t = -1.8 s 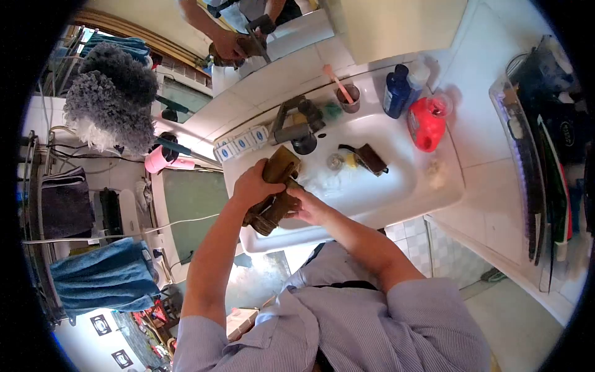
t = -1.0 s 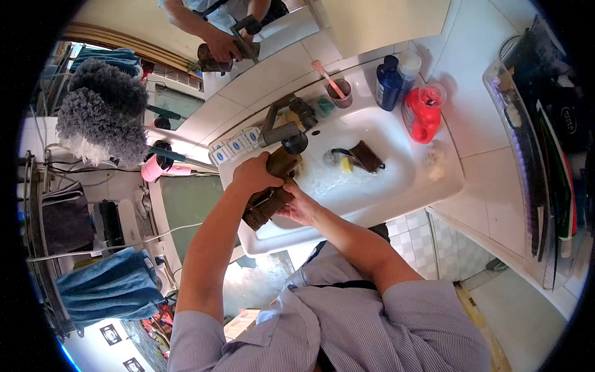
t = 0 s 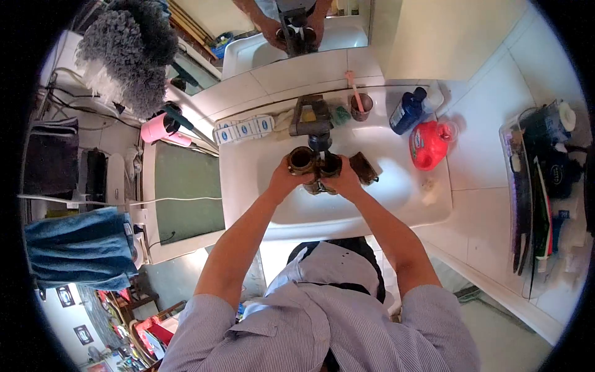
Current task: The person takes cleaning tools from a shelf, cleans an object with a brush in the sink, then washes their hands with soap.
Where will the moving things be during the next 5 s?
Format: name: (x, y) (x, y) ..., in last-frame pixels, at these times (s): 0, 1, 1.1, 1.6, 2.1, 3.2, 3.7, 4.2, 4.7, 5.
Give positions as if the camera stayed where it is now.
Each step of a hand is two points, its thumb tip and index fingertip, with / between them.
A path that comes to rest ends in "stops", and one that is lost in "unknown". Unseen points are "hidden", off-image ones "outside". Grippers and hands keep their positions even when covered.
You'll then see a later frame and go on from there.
brown bamboo multi-tube ornament: (314, 169) (336, 165) (335, 164) (334, 166) (332, 163) (288, 185) (276, 187) (287, 180) (280, 178) (261, 189)
left hand: (312, 177)/(296, 154) (330, 174)/(316, 151) (330, 174)/(314, 150) (328, 179)/(312, 151) (328, 175)/(314, 152) (299, 179)/(280, 154) (289, 181)/(276, 156) (293, 185)/(280, 159) (280, 191)/(260, 172) (265, 207)/(241, 187)
right hand: (322, 179)/(337, 158) (340, 180)/(357, 160) (340, 180)/(356, 159) (338, 181)/(354, 161) (338, 179)/(353, 157) (303, 181)/(302, 181) (290, 181)/(277, 185) (297, 182)/(297, 180) (328, 159)/(326, 154) (319, 149)/(318, 143)

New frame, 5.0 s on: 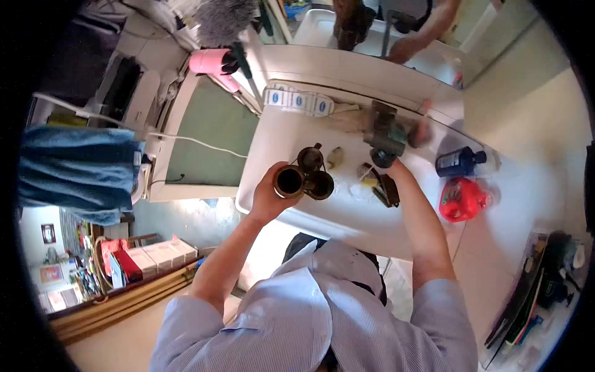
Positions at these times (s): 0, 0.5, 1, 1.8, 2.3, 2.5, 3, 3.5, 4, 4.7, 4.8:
brown bamboo multi-tube ornament: (305, 176) (261, 177) (251, 177) (266, 175) (265, 180) stops
thin bamboo spout: hidden hidden (379, 193) (371, 193) (307, 174) (290, 175) hidden hidden hidden hidden hidden
left hand: (301, 196)/(284, 165) (257, 194)/(240, 166) (245, 192)/(226, 164) (242, 183)/(249, 157) (240, 177)/(253, 159) (239, 177)/(252, 161) (237, 180)/(254, 160) (262, 215)/(247, 191) (266, 207)/(250, 186) (255, 199)/(249, 193) (259, 205)/(252, 198)
right hand: (368, 158)/(369, 151) (364, 205)/(368, 198) (380, 207)/(387, 196) (373, 201)/(378, 199) (302, 186)/(310, 166) (285, 184)/(288, 151) (282, 188)/(282, 160) (280, 190)/(282, 163) (282, 190)/(284, 161) (284, 186)/(283, 155) (284, 185)/(283, 155)

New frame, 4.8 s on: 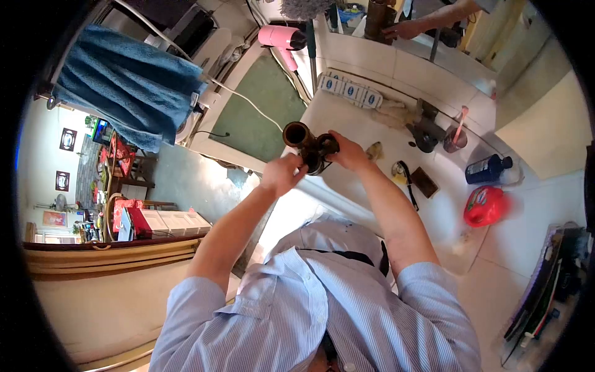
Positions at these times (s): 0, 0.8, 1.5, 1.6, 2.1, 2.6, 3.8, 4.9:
brown bamboo multi-tube ornament: (311, 148) (312, 141) (313, 136) stops
thin bamboo spout: hidden (351, 157) (337, 167) (337, 165) (337, 166) (336, 163) (329, 164) (320, 176)
left hand: (303, 169)/(298, 162) (320, 162)/(311, 162) (322, 157)/(317, 155) (322, 158)/(318, 157) (322, 158)/(319, 156) (322, 159)/(318, 156) (322, 160)/(319, 157) (307, 157)/(304, 153)
right hand: (329, 159)/(332, 132) (344, 165)/(352, 155) (336, 173)/(340, 166) (337, 172)/(341, 164) (337, 172)/(342, 162) (334, 173)/(338, 162) (330, 162)/(330, 175) (336, 149)/(341, 146)

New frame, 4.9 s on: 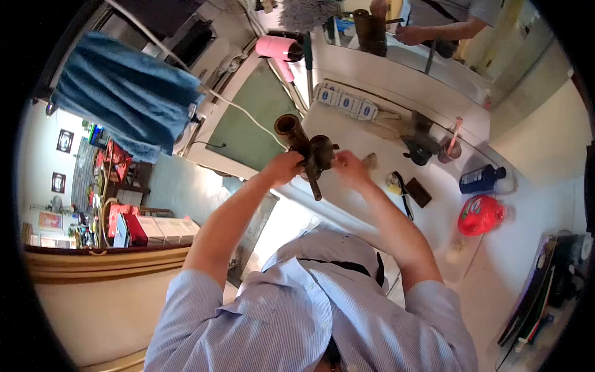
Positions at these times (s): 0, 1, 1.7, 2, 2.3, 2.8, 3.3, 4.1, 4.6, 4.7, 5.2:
brown bamboo multi-tube ornament: (307, 147) (296, 162) stops
small white cloth: (456, 248) (456, 248) (456, 248) (456, 248) (456, 248) (456, 248) (454, 242) hidden hidden hidden (393, 180)
left hand: (302, 169)/(300, 165) (274, 173)/(272, 161) (290, 178)/(278, 154) (292, 179)/(282, 153) (292, 178)/(281, 155) (290, 177)/(286, 157) (290, 177)/(287, 159) (290, 179)/(280, 152) (290, 178)/(282, 152) (289, 178)/(280, 150) (288, 182)/(276, 150)
right hand: (331, 162)/(336, 158) (292, 156)/(300, 127) (295, 163)/(295, 129) (296, 163)/(295, 129) (336, 178)/(338, 166) (431, 230)/(435, 224) (459, 242)/(457, 237) (412, 159)/(416, 161) (399, 158)/(403, 153) (401, 164)/(409, 156) (402, 172)/(396, 173)

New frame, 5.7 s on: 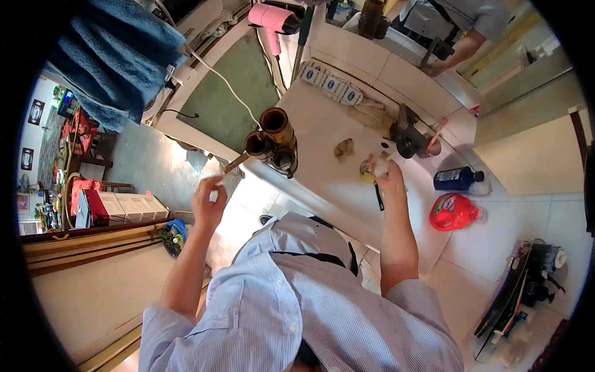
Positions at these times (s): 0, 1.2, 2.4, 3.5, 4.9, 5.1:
small white cloth: (379, 166) (387, 146) (387, 168) hidden hidden (384, 167)
left hand: (221, 187)/(219, 178) (388, 155)/(386, 147) (391, 161)/(385, 158) (393, 145)/(400, 153) (390, 162)/(385, 152) (386, 162)/(383, 154)
right hand: (386, 154)/(379, 152) (410, 175)/(398, 170) (402, 162)/(391, 161) (393, 153)/(390, 146) (405, 154)/(394, 147) (387, 158)/(382, 160)

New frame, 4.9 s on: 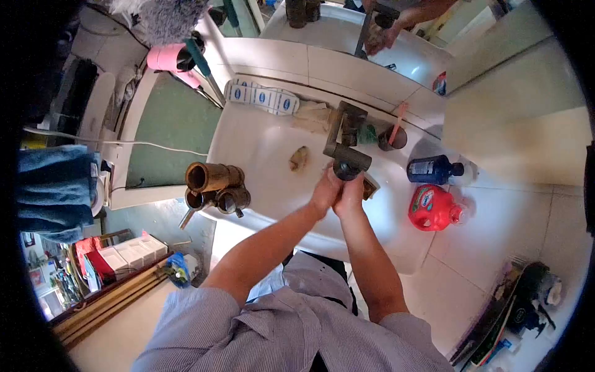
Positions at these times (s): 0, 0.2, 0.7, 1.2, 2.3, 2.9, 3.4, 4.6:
brown bamboo multi-tube ornament: (217, 188) (217, 188) (217, 188) (217, 188) (222, 195) (227, 196) (223, 190) (221, 186)
small white cloth: hidden (333, 185) (313, 190) (295, 161) (181, 181) (186, 180) hidden hidden
left hand: (342, 175)/(336, 162) (336, 177)/(333, 165) (321, 179)/(316, 167) (306, 167)/(304, 176) (196, 204)/(174, 176) (198, 201)/(191, 187) (196, 203)/(186, 184) (207, 207)/(199, 201)
right hand: (357, 163)/(343, 157) (338, 171)/(336, 170) (333, 164)/(334, 148) (329, 187)/(326, 185) (194, 189)/(183, 172) (190, 180)/(186, 168) (205, 195)/(201, 185) (224, 201)/(224, 180)

